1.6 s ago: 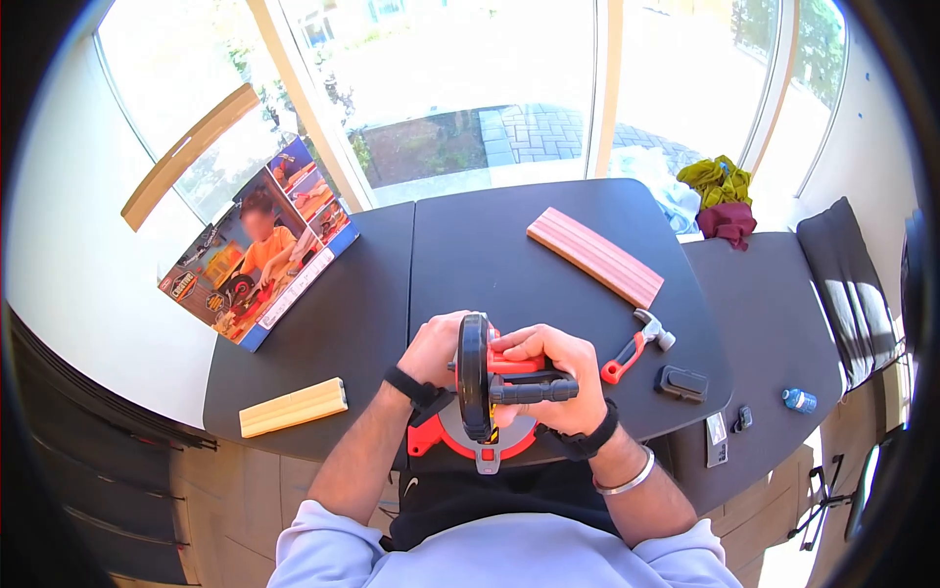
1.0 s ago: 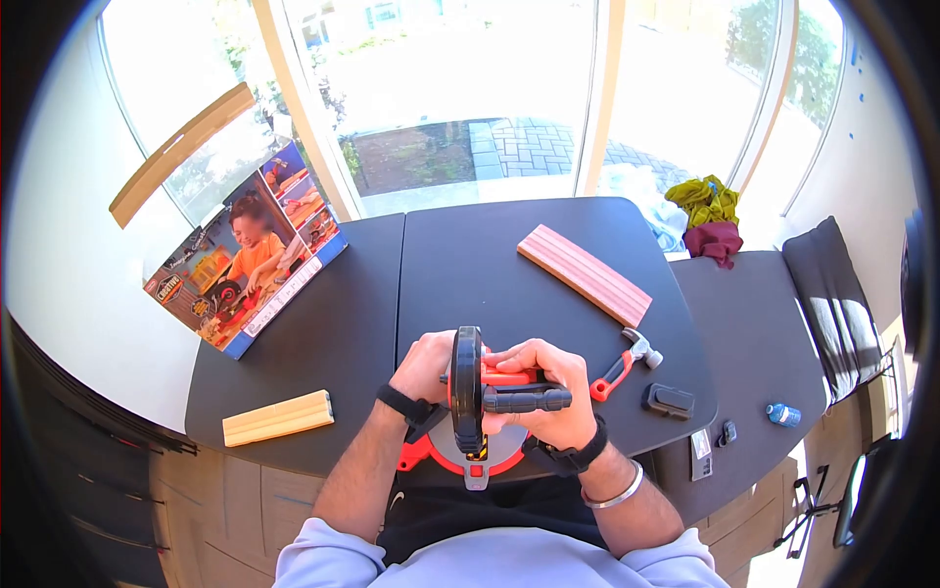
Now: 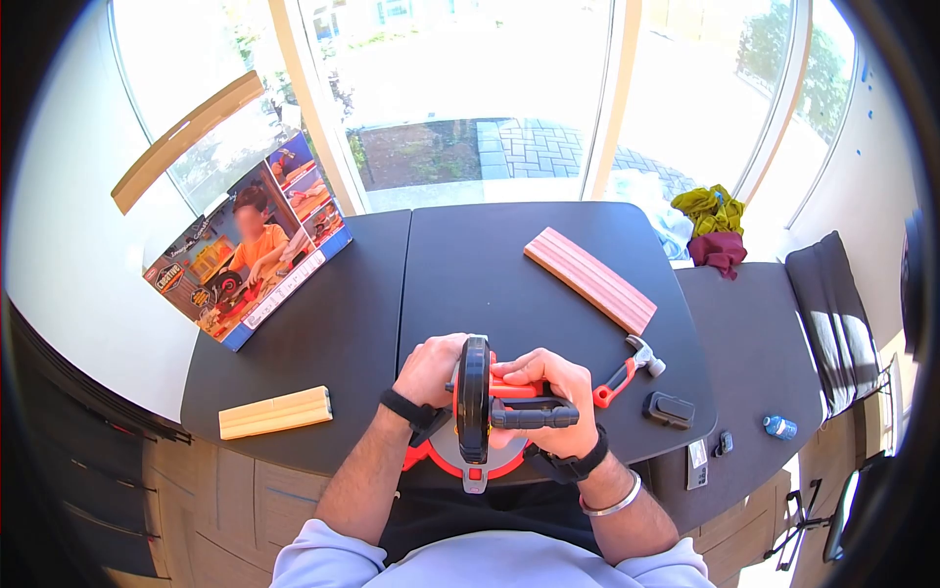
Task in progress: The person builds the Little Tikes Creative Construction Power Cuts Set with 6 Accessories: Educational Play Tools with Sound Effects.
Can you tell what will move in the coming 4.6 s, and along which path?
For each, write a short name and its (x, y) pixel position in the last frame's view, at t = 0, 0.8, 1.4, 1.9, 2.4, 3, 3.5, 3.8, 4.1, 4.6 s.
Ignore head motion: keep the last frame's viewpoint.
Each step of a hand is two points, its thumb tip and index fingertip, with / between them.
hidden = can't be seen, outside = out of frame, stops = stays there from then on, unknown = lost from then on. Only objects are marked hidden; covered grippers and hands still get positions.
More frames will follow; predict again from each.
left hand: (479, 376)/(483, 355) (481, 375)/(479, 358) (480, 387)/(476, 349) (486, 374)/(485, 337) (487, 374)/(487, 343) (484, 375)/(485, 349) (474, 373)/(476, 355) (461, 378)/(463, 334) (381, 426)/(367, 384) (431, 454)/(417, 414)
right hand: (480, 430)/(514, 379) (480, 422)/(512, 381) (481, 434)/(514, 382) (483, 431)/(515, 383) (486, 427)/(511, 382) (493, 420)/(513, 383) (488, 427)/(515, 382) (487, 435)/(513, 382) (538, 420)/(563, 375) (526, 455)/(536, 418)

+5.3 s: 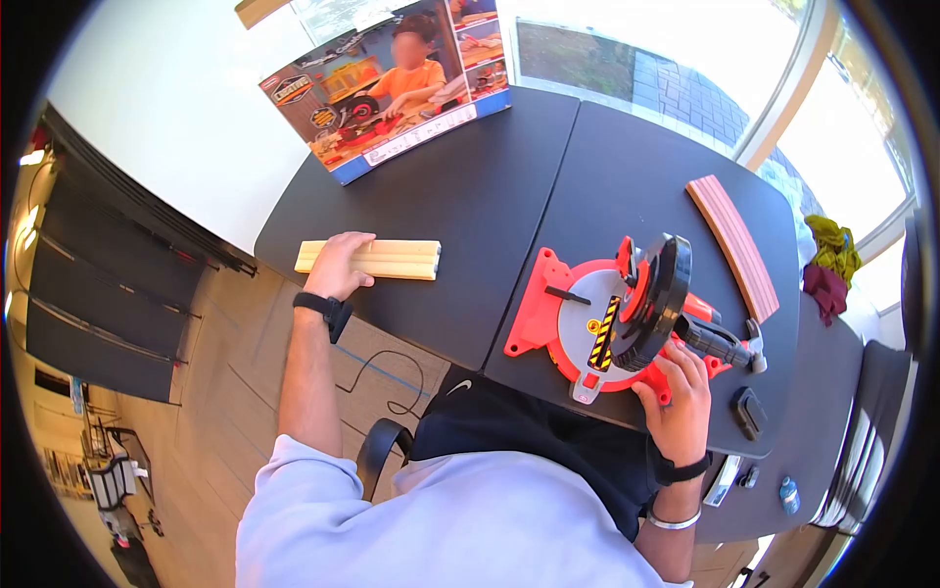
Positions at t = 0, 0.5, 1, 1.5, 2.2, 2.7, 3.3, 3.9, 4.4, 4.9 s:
light yellow toy wood plank: (370, 259) (443, 313) (615, 377) (632, 344) stops
toy claw hammer with red and black handle: (742, 354) (742, 354) (742, 354) (742, 354) (747, 349) (729, 384) (720, 394) (717, 393) (716, 394) (719, 385)
left hand: (369, 280)/(371, 233) (415, 325)/(432, 271) (588, 400)/(613, 358) (584, 355)/(590, 327) (573, 352)/(581, 324) (578, 348)/(574, 323) (573, 348)/(572, 324) (593, 359)/(600, 318) (591, 357)/(619, 307) (598, 359)/(615, 318)
right hand: (641, 381)/(660, 355) (629, 415)/(661, 385) (644, 424)/(678, 387) (710, 364)/(736, 354) (710, 343)/(730, 343) (717, 413)/(736, 395) (708, 431)/(723, 392) (707, 428)/(714, 392) (712, 437)/(707, 399) (723, 410)/(727, 373)

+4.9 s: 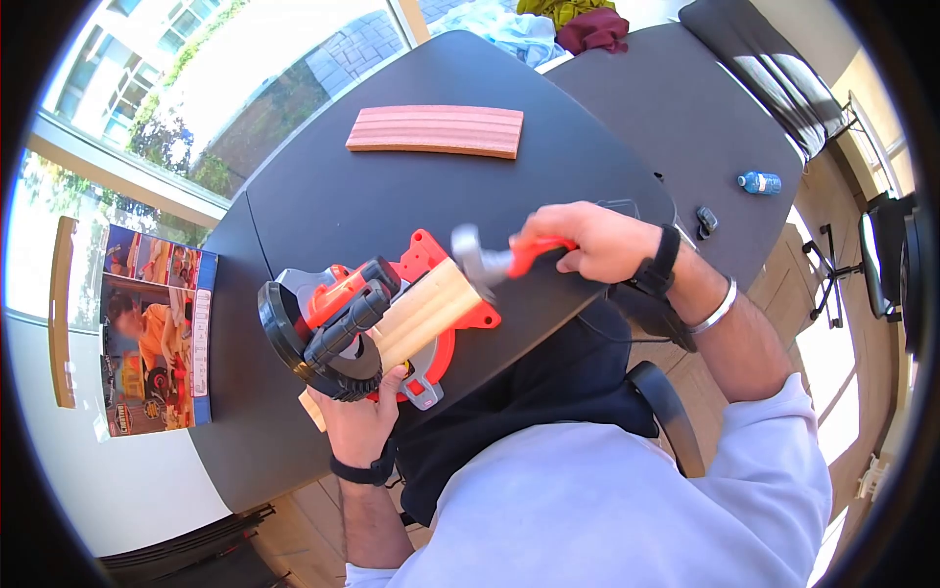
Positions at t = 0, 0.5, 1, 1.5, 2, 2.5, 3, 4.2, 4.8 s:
toy claw hammer with red and black handle: (520, 257) (530, 237) (537, 261) (503, 262) (494, 263) (494, 265) (497, 276) (499, 256) (511, 253)
small gray toy nail: hidden hidden hidden hidden (456, 279) (455, 273) (457, 261) hidden (507, 290)
left hand: (402, 366)/(369, 334) (400, 368)/(364, 325) (477, 395)/(445, 341) (459, 364)/(425, 302) (456, 370)/(428, 306) (455, 376)/(430, 304) (459, 382)/(429, 304) unknown
right hand: (561, 261)/(519, 236) (539, 249)/(526, 233) (549, 277)/(526, 248) (514, 248)/(501, 240) (500, 253)/(484, 250) (503, 263)/(494, 250) (513, 276)/(509, 263) (499, 264)/(506, 251) (495, 257)/(507, 256)

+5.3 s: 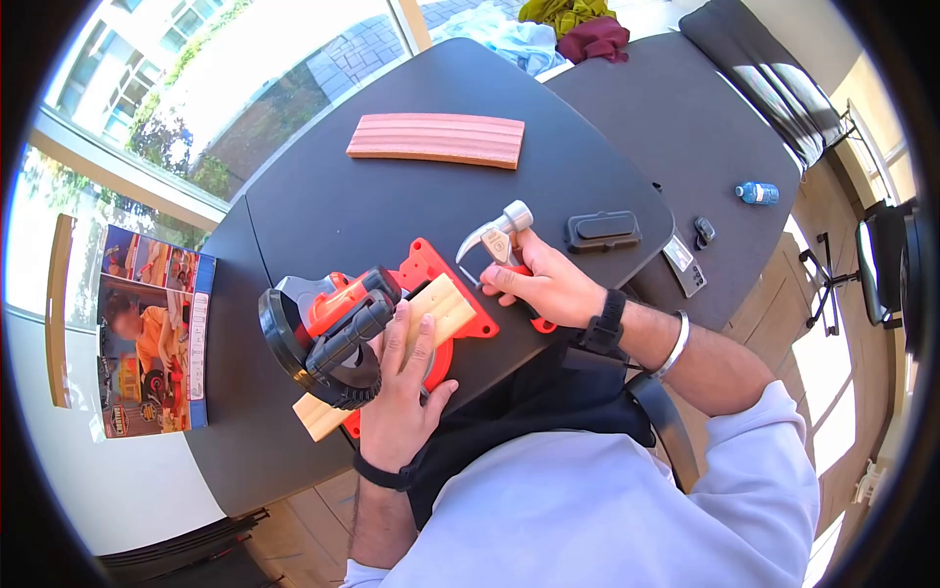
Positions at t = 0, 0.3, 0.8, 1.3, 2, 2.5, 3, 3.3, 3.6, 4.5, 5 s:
toy claw hammer with red and black handle: (511, 265) (512, 265) (502, 276) (495, 273) (473, 256) (466, 249) (470, 271) (476, 275) (476, 276) (499, 263) (494, 264)
small gray toy nail: (468, 276) (465, 251) stops
right hand: (486, 260)/(489, 237) (496, 274)/(507, 260) (493, 288)/(507, 268) (497, 290)/(497, 263) (496, 267)/(476, 247) (493, 254)/(466, 231) (503, 271)/(475, 258) (503, 266)/(481, 265) (491, 271)/(480, 269) (501, 288)/(487, 255) (504, 282)/(484, 255)

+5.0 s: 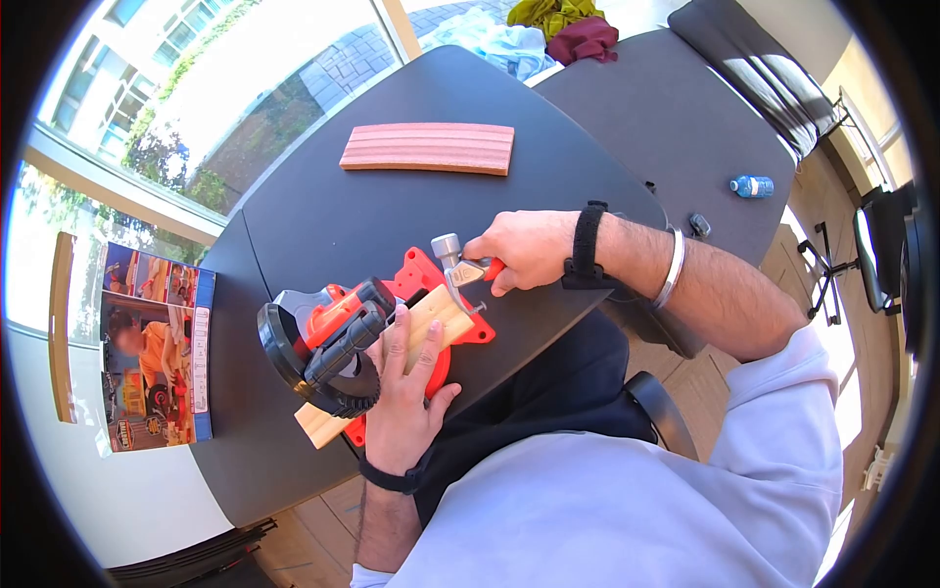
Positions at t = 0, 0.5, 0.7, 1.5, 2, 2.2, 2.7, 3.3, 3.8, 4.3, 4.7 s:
toy claw hammer with red and black handle: (488, 270) (494, 273) (494, 275) (500, 247) (516, 263) (508, 259) (490, 251) (516, 257) stops
small gray toy nail: (479, 309) (478, 306) (479, 308) (480, 302) (483, 298) (484, 295) (487, 294) (491, 292) (493, 298) stops
right hand: (498, 288)/(478, 262) (497, 298)/(491, 268) (498, 297)/(492, 268) (504, 257)/(497, 242) (507, 283)/(510, 263) (500, 279)/(498, 258) (485, 294)/(481, 298) (506, 285)/(509, 284) (500, 310)/(513, 292) (507, 297)/(522, 285) (546, 407)/(567, 394)

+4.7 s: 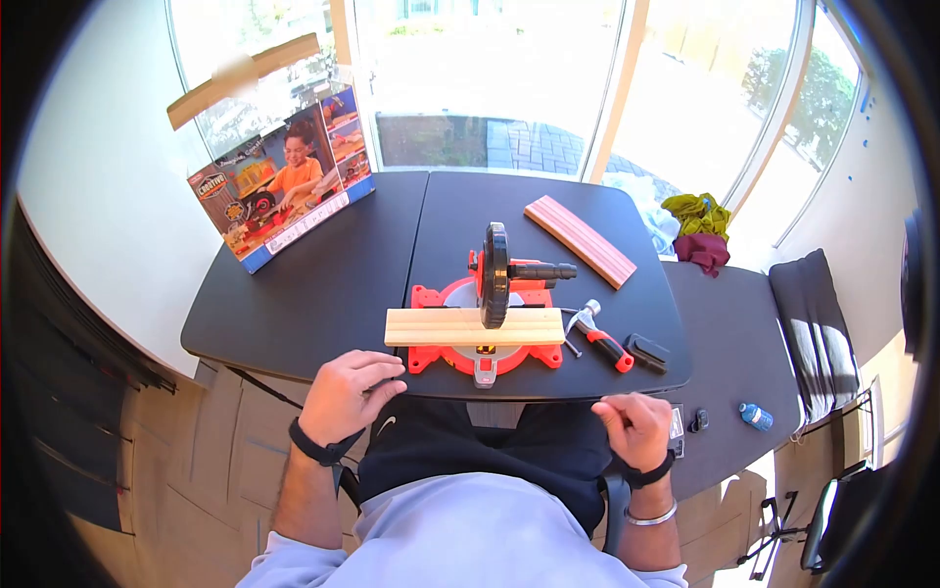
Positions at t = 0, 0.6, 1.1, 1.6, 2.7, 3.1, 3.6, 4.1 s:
left hand: (402, 382)/(399, 366) (463, 473)/(461, 462) (457, 476)/(459, 458) (458, 471)/(460, 454) unknown
right hand: (592, 401)/(606, 402) (495, 478)/(512, 467) (488, 468)/(500, 458) (489, 467)/(499, 457) (498, 466)/(495, 458) (495, 469)/(496, 458) (488, 467)/(498, 457) (512, 438)/(524, 430)

